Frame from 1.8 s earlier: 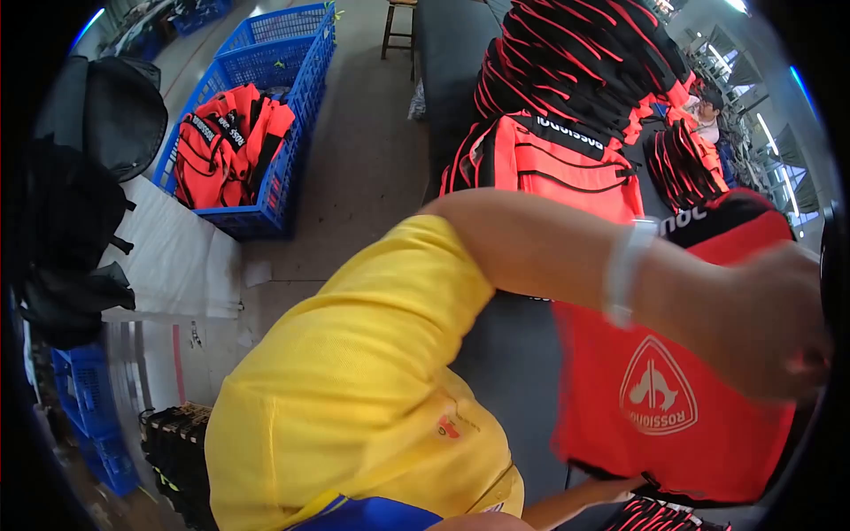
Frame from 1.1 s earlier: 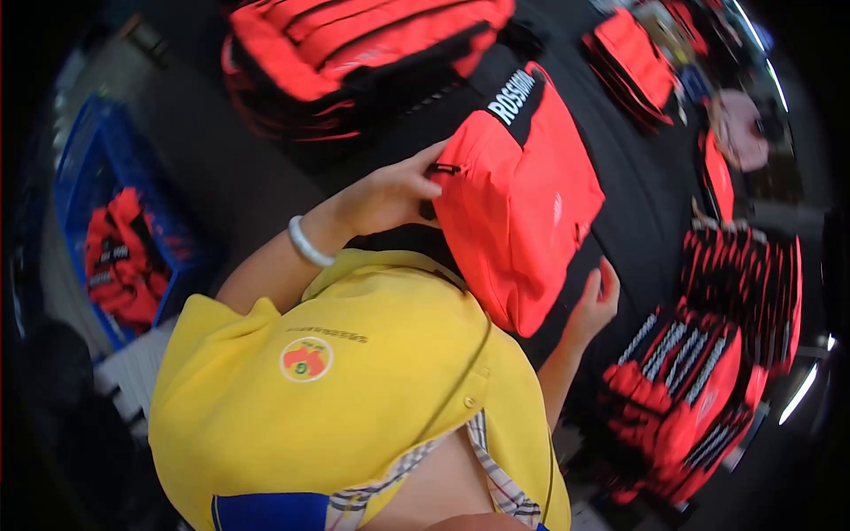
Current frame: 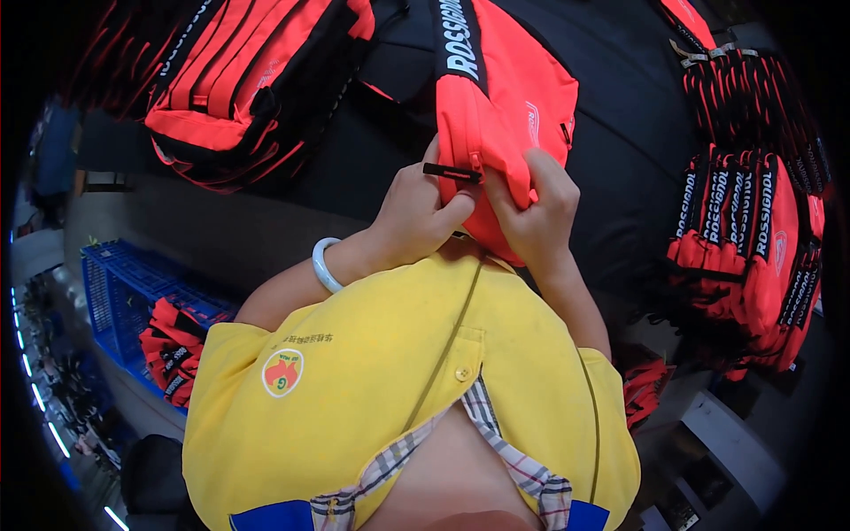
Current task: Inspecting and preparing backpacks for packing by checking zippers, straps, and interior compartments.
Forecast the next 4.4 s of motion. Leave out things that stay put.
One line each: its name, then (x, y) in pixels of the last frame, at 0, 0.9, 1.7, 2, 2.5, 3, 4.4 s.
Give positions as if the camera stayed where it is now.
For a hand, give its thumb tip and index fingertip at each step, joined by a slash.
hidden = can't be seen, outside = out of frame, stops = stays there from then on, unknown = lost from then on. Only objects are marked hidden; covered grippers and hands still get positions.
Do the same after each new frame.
red and black Rossignol backpack: (505, 113) (496, 126) (505, 99) (524, 130) (478, 140) (472, 142) (552, 80)
left hand: (473, 191)/(472, 153) (416, 166)/(415, 121) (474, 92)/(490, 108) (453, 123)/(481, 129) (323, 123)/(348, 127) (314, 140)/(340, 146) (398, 1)/(401, 0)
right hand: (487, 168)/(514, 166) (579, 162)/(600, 161) (522, 191)/(483, 187) (594, 225)/(572, 206) (589, 203)/(563, 176) (574, 219)/(553, 189) (646, 159)/(638, 154)

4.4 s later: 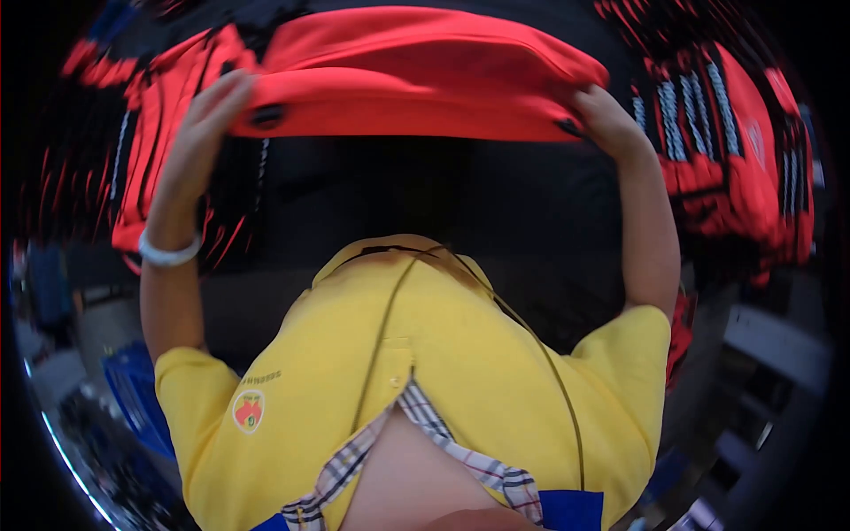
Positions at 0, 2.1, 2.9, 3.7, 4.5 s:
red and black Rossignol backpack: (418, 77) (429, 114) (383, 181) (388, 181) (416, 162)
left hand: (244, 83)/(256, 74) (272, 129)/(279, 90) (273, 222)/(268, 213) (415, 129)/(396, 136) (431, 109)/(406, 115)
right hand: (564, 108)/(556, 106) (566, 185)/(575, 141) (482, 225)/(469, 233) (465, 144)/(467, 136) (479, 197)/(459, 169)

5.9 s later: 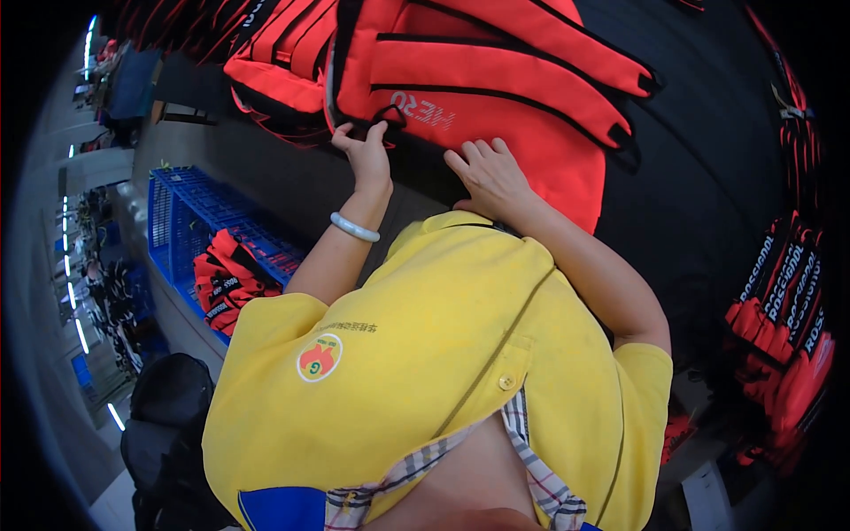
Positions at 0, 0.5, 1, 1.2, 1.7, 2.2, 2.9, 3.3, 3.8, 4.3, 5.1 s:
red and black Rossignol backpack: (485, 100) (507, 75) (556, 139) (545, 139) (565, 180) (563, 174) (756, 204) (720, 218) (685, 198) (681, 176) (674, 198)
left hand: (377, 121)/(344, 120) outside outside outside (469, 134)/(482, 140) (508, 195)/(518, 191) (689, 72)/(695, 40) unknown
right hand: (460, 202)/(450, 156) (588, 170)/(603, 147) (617, 183)/(582, 191) (605, 198)/(577, 211) (585, 260)/(588, 257) (551, 179)/(547, 167) unknown

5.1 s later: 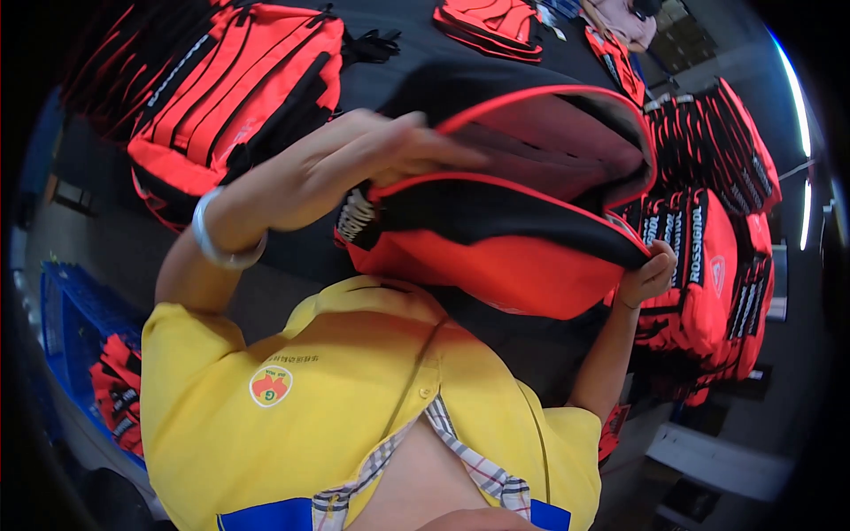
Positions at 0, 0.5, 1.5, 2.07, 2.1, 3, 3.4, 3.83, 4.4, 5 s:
red and black Rossignol backpack: (505, 212) (523, 203) (470, 160) (481, 189) (486, 188) (509, 226) (507, 228) (503, 231) (489, 237) (483, 244)
left hand: (413, 115)/(466, 161) (586, 63)/(574, 129) (351, 49)/(375, 20) (399, 120)/(434, 76) (406, 132)/(441, 90) (417, 207)/(452, 168) (409, 215)/(445, 177) (401, 219)/(439, 180) (387, 230)/(418, 187) (383, 241)/(413, 193)
right hand: (667, 254)/(657, 241) (685, 249)/(674, 243) (453, 291)/(456, 257) (480, 257)/(479, 249) (488, 251)/(487, 248) (443, 244)/(448, 233) (442, 247)/(443, 234) (429, 254)/(435, 246) (411, 268)/(419, 263) (409, 275)/(422, 269)

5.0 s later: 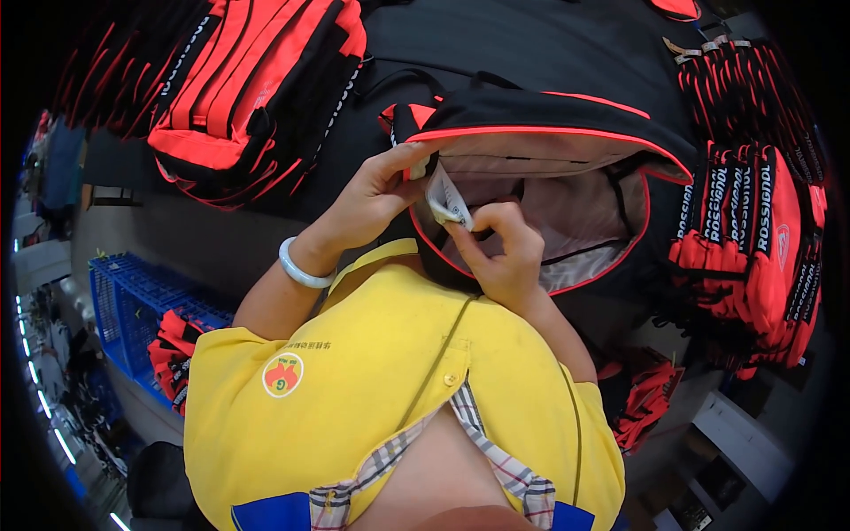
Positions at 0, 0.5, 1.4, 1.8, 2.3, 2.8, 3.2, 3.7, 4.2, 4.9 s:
red and black Rossignol backpack: (538, 192) (541, 196) (533, 194) (536, 185) (552, 151) (549, 159) (558, 135) (574, 51) (548, 112) (587, 129)
left hand: (422, 192)/(450, 136) (423, 196)/(452, 149) (410, 201)/(433, 151) (437, 164)/(454, 122) (477, 75)/(499, 57) (478, 98)/(519, 93) (613, 74)/(660, 78) (592, 248)/(634, 160) (551, 153)/(557, 141) (627, 53)/(569, 57)
right hand: (453, 230)/(467, 224) (451, 236)/(462, 236) (459, 234)/(465, 229) (543, 181)/(556, 168) (552, 203)/(557, 190) (540, 226)/(552, 171) outside (747, 85)/(734, 80) (678, 209)/(689, 204) (747, 130)/(723, 158)

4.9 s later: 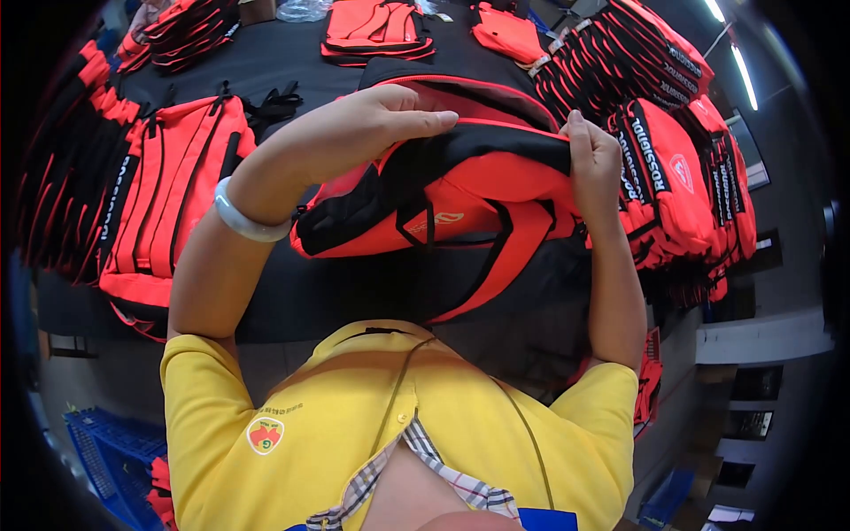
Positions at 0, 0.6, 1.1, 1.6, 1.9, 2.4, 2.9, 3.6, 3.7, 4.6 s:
red and black Rossignol backpack: (445, 186) (417, 178) (406, 195) (396, 181) (324, 214) (385, 239) (380, 251) (375, 279) (372, 281) (369, 289)
small black thread snips on a cord: hidden hidden hidden hidden hidden hidden (486, 344) (485, 251) (488, 252) (483, 246)
left hand: (449, 120)/(411, 143) (407, 84)/(414, 90) (422, 123)/(421, 129) (337, 123)/(344, 134) (441, 18)/(437, 55) (445, 146)/(446, 163) (448, 166)/(448, 173) (439, 192)/(451, 206) (437, 191)/(450, 205) (444, 208)/(459, 214)
right hand: (574, 114)/(567, 146) (458, 159)/(463, 146) (494, 190)/(493, 175) (447, 300)/(453, 266) (335, 268)/(327, 242) (419, 342)/(427, 341) (490, 343)/(485, 329) (466, 245)/(490, 248) (464, 247)/(489, 249) (461, 238)/(466, 233)

